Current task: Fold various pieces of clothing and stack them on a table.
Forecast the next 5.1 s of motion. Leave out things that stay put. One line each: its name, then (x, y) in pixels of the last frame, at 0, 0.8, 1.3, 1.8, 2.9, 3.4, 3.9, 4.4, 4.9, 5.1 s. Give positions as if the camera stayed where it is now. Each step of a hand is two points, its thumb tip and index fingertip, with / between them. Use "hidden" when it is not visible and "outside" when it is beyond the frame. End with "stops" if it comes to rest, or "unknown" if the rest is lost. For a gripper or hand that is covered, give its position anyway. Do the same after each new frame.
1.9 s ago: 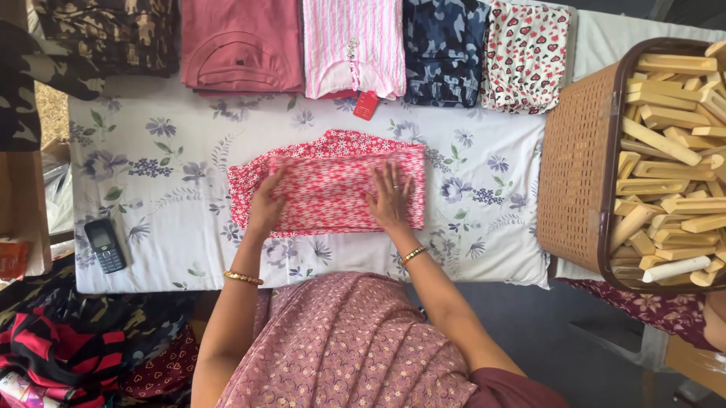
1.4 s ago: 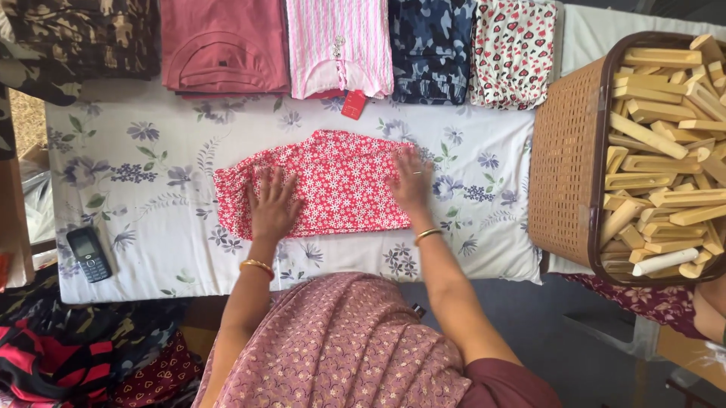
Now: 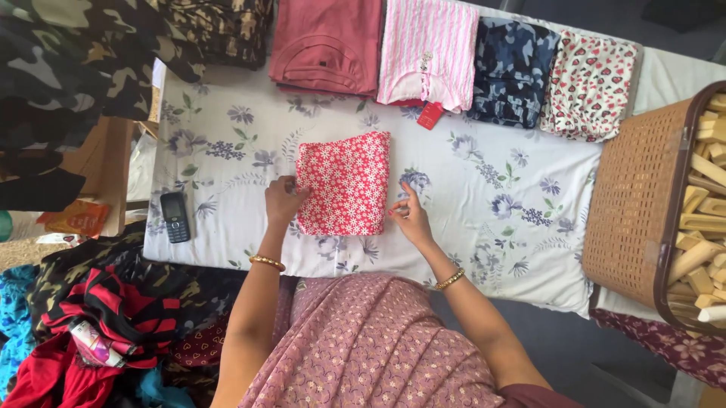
red and white floral pants: (343, 185) (392, 148) (391, 186) (396, 186) (390, 175) (398, 173) (397, 185) (396, 187) (401, 188) (402, 192)
left hand: (309, 191)/(290, 175) (387, 195)/(398, 181) (361, 218)/(366, 203) (347, 177)/(348, 167) (389, 163)/(397, 142) (388, 185)/(391, 153) (349, 194)/(336, 178) (360, 198)/(341, 163) (369, 201)/(371, 168) (369, 202)/(369, 171)
right hand: (389, 214)/(402, 183) (423, 213)/(438, 191) (415, 220)/(415, 203) (428, 189)/(426, 178) (385, 172)/(395, 146) (396, 186)/(409, 156) (407, 217)/(426, 195) (403, 202)/(428, 179) (410, 207)/(433, 169) (419, 213)/(431, 176)

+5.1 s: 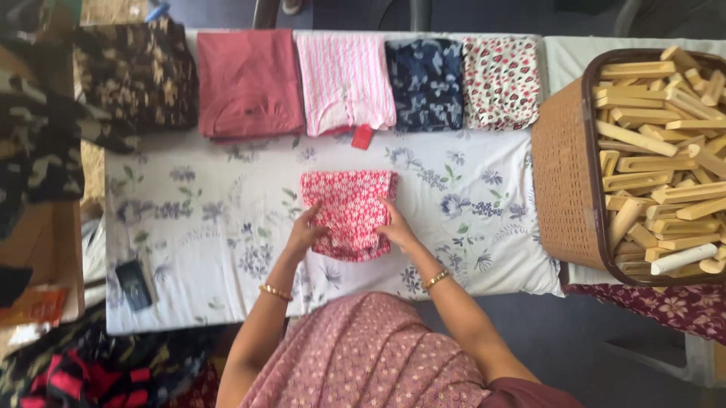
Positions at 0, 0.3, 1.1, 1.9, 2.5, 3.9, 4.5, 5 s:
red and white floral pants: (349, 213) (380, 177) (483, 128) (515, 58) (530, 45) (529, 89) stops
green and navy camouflage pants: hidden hidden hidden hidden hidden hidden (7, 150) (33, 123)
left hand: (326, 230)/(320, 200) (361, 214)/(359, 173) (430, 159)/(428, 123) (463, 98)/(458, 69) (465, 97)/(468, 66) (314, 159)/(309, 136) outside outside
right hand: (376, 229)/(380, 191) (417, 207)/(422, 172) (484, 161)/(485, 130) (498, 111)/(516, 91) (502, 100)/(511, 76) (413, 223)/(416, 201) (388, 227)/(395, 199) (385, 225)/(393, 196)

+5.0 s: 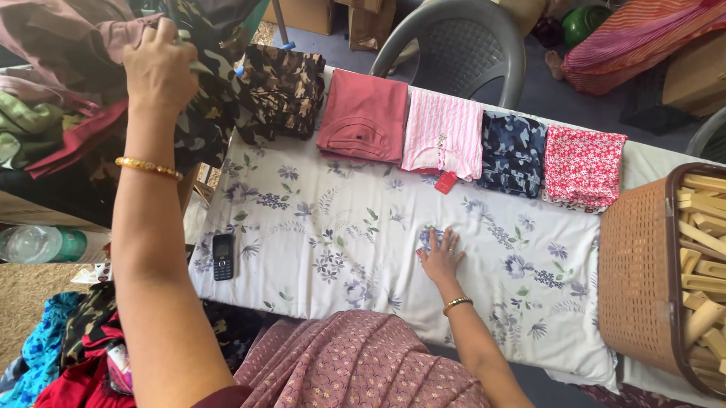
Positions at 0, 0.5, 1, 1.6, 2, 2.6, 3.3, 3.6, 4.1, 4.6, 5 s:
green and navy camouflage pants: (210, 74) (247, 121) (298, 186) (365, 240) (500, 232) (414, 236) (416, 218) (385, 225) (407, 212) (447, 183) (411, 225)
right hand: (417, 253)/(432, 229) (404, 254)/(416, 225) (392, 197)/(353, 200) (513, 269)/(504, 256) (459, 265)/(459, 254) (446, 264)/(460, 252) (413, 242)/(413, 221) (417, 259)/(414, 247) (382, 258)/(363, 244) (532, 213)/(515, 212) (475, 295)/(474, 298)

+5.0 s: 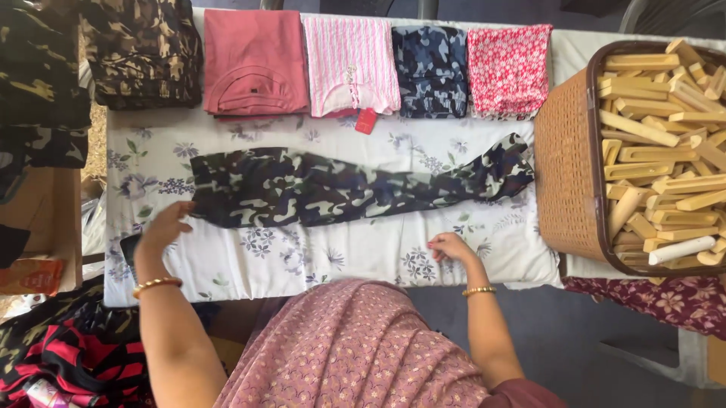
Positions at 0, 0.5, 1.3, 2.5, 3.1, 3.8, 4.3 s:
green and navy camouflage pants: (352, 189) (352, 193) (347, 216) (322, 214) (313, 219) (328, 228) (312, 179)
left hand: (191, 223)/(186, 196) (219, 182)/(193, 180) (183, 250)/(189, 235) (172, 203)/(173, 197) (163, 223)/(164, 211) (188, 267)/(183, 261) (158, 173)/(149, 160)
right hand: (430, 243)/(429, 246) (422, 193)/(423, 180) (465, 213)/(467, 212) (459, 191)/(461, 182) (440, 175)/(438, 179) (437, 219)/(442, 222) (498, 166)/(493, 170)

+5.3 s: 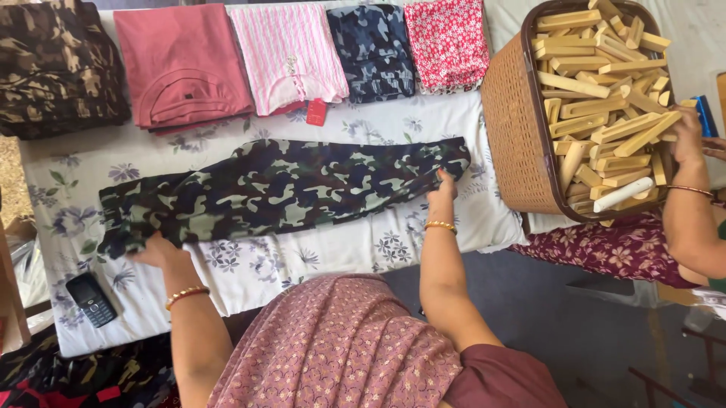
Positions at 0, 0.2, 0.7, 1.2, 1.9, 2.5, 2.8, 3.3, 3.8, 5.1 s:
green and navy camouflage pants: (289, 189) (277, 163) (276, 191) (277, 193) (276, 194) (285, 165) (291, 170) (300, 201) (269, 202) (323, 190)
left hand: (140, 225)/(119, 236) (117, 183)/(82, 184) (113, 246)/(96, 249) (139, 255)/(104, 261) (156, 252)/(119, 260) (90, 189)/(94, 179) (120, 220)/(113, 212) (212, 215)/(214, 206) (260, 195)/(255, 188) (256, 211)/(246, 198)
right hand: (443, 165)/(446, 165) (474, 133)/(479, 132) (465, 178)/(470, 175) (475, 190)/(475, 185) (463, 196)/(474, 195) (492, 135)/(496, 140) (500, 156)/(507, 156) (437, 174)/(443, 169) (353, 211)/(353, 197) (408, 184)/(414, 177)

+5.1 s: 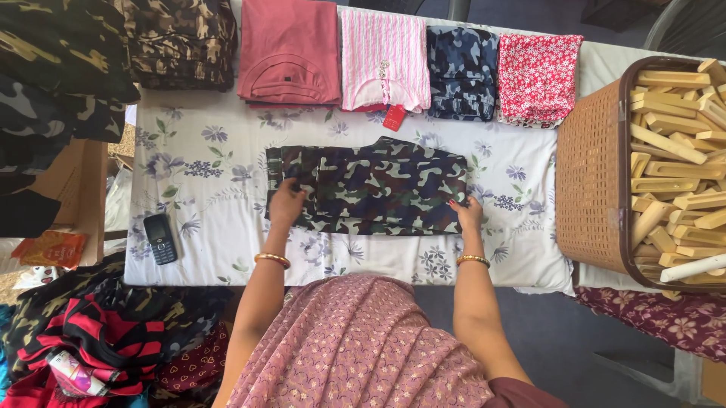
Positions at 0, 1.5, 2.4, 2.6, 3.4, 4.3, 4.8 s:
green and navy camouflage pants: (369, 189) (377, 195) (344, 196) (347, 197) (319, 197) (346, 185) (339, 192)
left hand: (304, 194)/(297, 181) (359, 201)/(360, 188) (277, 200)/(272, 181) (279, 200)/(280, 186) (279, 195)/(266, 182) (353, 235)/(361, 206) (308, 212)/(300, 203)
right hand: (450, 202)/(457, 196) (460, 202)/(466, 197) (421, 211)/(440, 192) (420, 209)/(438, 193) (369, 222)/(380, 191) (405, 217)/(410, 199) (377, 214)/(383, 202)

